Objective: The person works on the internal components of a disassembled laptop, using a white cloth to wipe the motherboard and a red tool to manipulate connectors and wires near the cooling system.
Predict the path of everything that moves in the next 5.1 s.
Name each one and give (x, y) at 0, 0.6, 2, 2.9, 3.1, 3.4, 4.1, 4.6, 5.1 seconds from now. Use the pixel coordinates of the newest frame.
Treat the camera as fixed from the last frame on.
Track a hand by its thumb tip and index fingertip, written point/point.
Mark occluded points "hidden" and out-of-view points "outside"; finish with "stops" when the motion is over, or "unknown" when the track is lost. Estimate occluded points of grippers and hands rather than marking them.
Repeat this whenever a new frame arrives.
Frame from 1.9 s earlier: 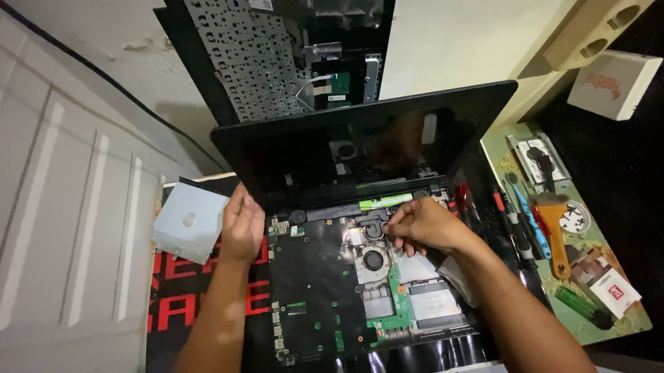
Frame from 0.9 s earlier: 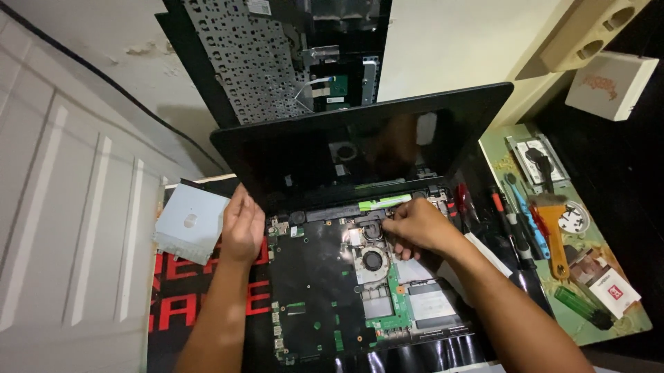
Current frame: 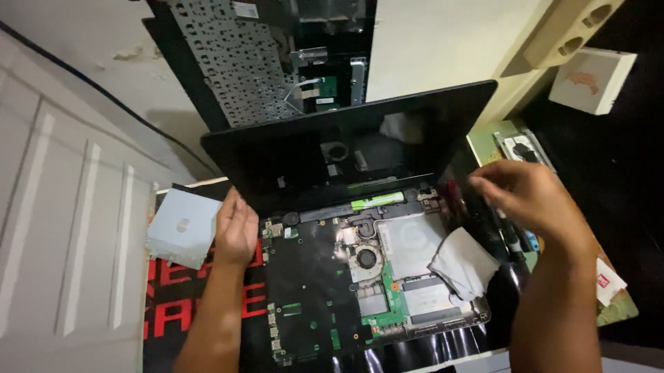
red and black screwdriver: (492, 204) (493, 202) (425, 194) (425, 195) (425, 194) (426, 194) (418, 202) (425, 213) (390, 240)
left hand: (242, 201)/(252, 183) (243, 200)/(241, 212) (237, 207)/(240, 189) (239, 204)/(244, 181) (239, 201)/(245, 178) (239, 206)/(244, 186) (240, 205)/(243, 186) (240, 208)/(244, 192) (241, 206)/(247, 201)
right hand: (473, 188)/(469, 186) (493, 221)/(503, 234) (402, 211)/(409, 197) (401, 211)/(408, 196) (402, 211)/(408, 197) (401, 211)/(407, 197) (391, 217)/(395, 205) (409, 216)/(402, 212) (396, 238)/(386, 225)

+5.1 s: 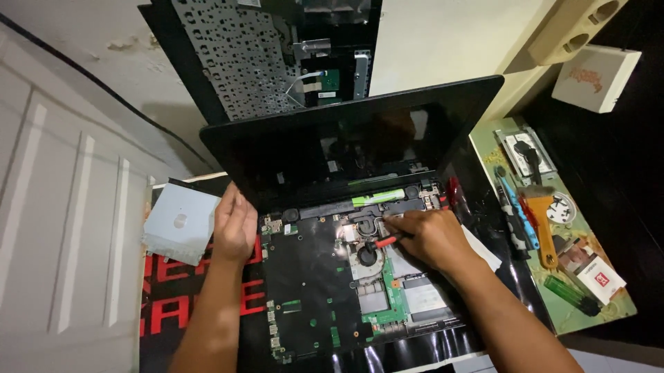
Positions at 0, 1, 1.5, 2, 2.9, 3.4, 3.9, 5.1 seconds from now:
red and black screwdriver: (392, 239) (390, 242) (389, 242) (393, 237) (393, 238) (390, 242) (411, 219) (424, 201)
left hand: (240, 203)/(247, 198) (238, 205)/(244, 187) (239, 203)/(243, 187) (238, 201)/(243, 179) (238, 198)/(243, 173) (237, 201)/(240, 181) stops
right hand: (398, 237)/(388, 224) (397, 241)/(386, 227) (394, 241)/(379, 227) (404, 239)/(384, 223) (405, 241)/(386, 225) (405, 246)/(386, 218) (414, 228)/(400, 210) (393, 217)/(398, 208)

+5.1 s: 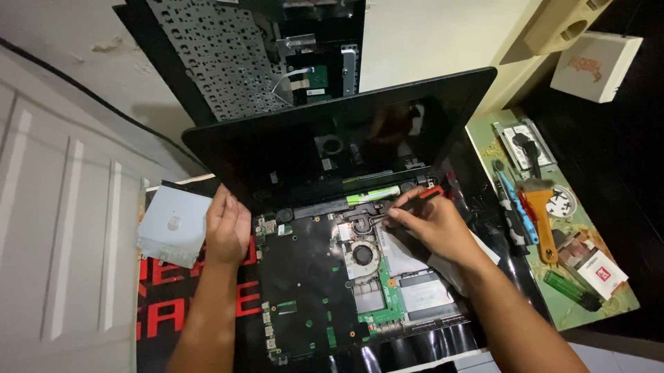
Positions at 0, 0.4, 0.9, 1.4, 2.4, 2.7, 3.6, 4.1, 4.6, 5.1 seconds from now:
red and black screwdriver: (418, 199) (416, 200) (411, 210) (405, 221) (396, 217) (382, 228) (378, 238) (389, 226) (389, 232) (432, 220)
right hand: (387, 215)/(392, 207) (386, 215)/(390, 208) (385, 224)/(387, 215) (383, 229)/(382, 222) (388, 222)/(389, 214) (379, 228)/(375, 219) (371, 230)/(365, 222) (378, 234)/(375, 225) (377, 236)/(372, 228) (416, 210)/(413, 205)

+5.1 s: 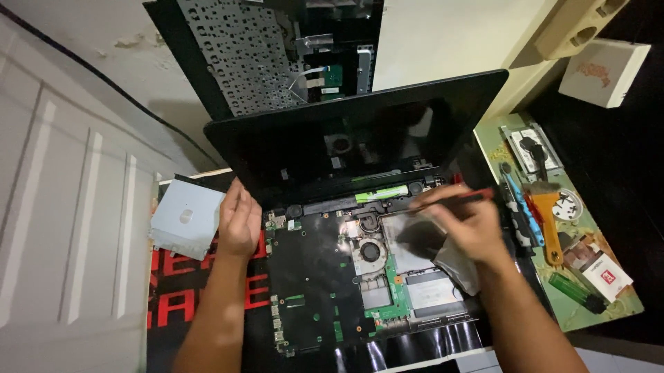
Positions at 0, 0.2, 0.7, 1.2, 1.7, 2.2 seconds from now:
red and black screwdriver: (456, 200) (553, 173) (514, 201) (549, 215) stops
small translucent red tool: (459, 179) (459, 179) (459, 179) (459, 179) (459, 179) (551, 179)
left hand: (244, 199)/(247, 179) (246, 195)/(253, 175) (240, 197)/(244, 179) (241, 195)/(245, 176) (243, 192)/(247, 171) (248, 193)/(246, 203)
right hand: (426, 207)/(424, 202) (513, 165)/(503, 180) (480, 214)/(493, 209) (474, 256)/(480, 240) (482, 218)/(483, 210) (541, 193)/(542, 172)

